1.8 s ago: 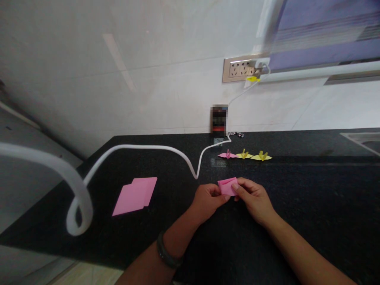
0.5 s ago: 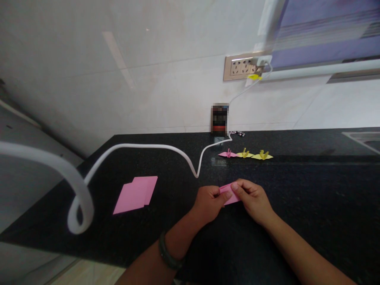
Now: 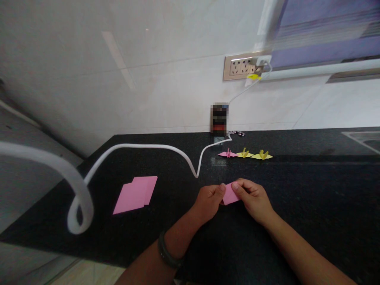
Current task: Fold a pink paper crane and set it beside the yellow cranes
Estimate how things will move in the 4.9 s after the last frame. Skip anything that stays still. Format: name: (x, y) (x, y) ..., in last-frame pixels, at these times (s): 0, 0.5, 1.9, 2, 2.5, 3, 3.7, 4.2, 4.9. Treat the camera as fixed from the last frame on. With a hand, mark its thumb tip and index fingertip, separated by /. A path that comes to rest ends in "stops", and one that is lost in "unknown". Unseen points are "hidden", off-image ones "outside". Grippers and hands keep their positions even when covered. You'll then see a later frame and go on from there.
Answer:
folded pink paper square: (230, 193) (232, 190) (229, 181) (229, 182) (232, 185) (227, 193) (227, 191) (223, 188) (222, 185)
left hand: (223, 186)/(227, 202) (231, 197)/(228, 206) (229, 192)/(230, 195) (229, 193)/(229, 198) (231, 195)/(229, 202) (224, 189)/(222, 198) (224, 187)/(222, 195) (220, 182)/(221, 184) (217, 179)/(218, 179)
right hand: (234, 186)/(232, 192) (239, 185)/(236, 189) (228, 191)/(226, 191) (229, 190)/(229, 193) (231, 189)/(229, 186) (229, 191)/(228, 196) (231, 188)/(230, 193) stops

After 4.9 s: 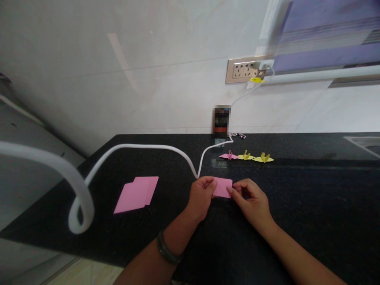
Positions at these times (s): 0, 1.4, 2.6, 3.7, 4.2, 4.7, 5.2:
folded pink paper square: (223, 188) (223, 191) (221, 195) stops
right hand: (232, 190)/(234, 190) (232, 198)/(223, 190) (229, 196)/(222, 192) (226, 196)/(230, 199) (228, 193)/(232, 200) (228, 196)/(232, 200) (227, 197)/(233, 201)

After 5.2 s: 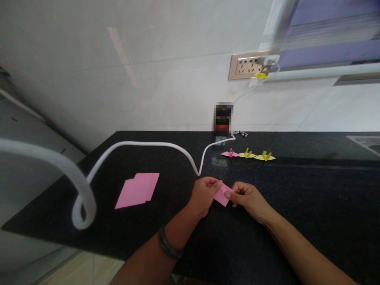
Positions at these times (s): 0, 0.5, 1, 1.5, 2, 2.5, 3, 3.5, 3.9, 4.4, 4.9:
folded pink paper square: (223, 194) (222, 195) (223, 195) (223, 195) (224, 196) (222, 193) (230, 190) (229, 195) (221, 185) (221, 185) (225, 183)
left hand: (223, 182)/(221, 185) (221, 182)/(221, 187) (228, 191)/(224, 187) (221, 183)/(224, 184) (225, 186)/(223, 189) (221, 182)/(220, 187) (226, 187)/(225, 192) (229, 191)/(230, 196) (220, 180)/(223, 184) (219, 180)/(223, 183) (226, 188)/(228, 182)
right hand: (228, 194)/(234, 198) (227, 195)/(233, 199) (226, 195)/(232, 200) (227, 195)/(234, 199) (228, 192)/(232, 197) (226, 193)/(229, 198) (236, 182)/(235, 189) (233, 188)/(230, 188) (233, 190)/(230, 185) (233, 193)/(228, 184) (234, 189)/(228, 186)

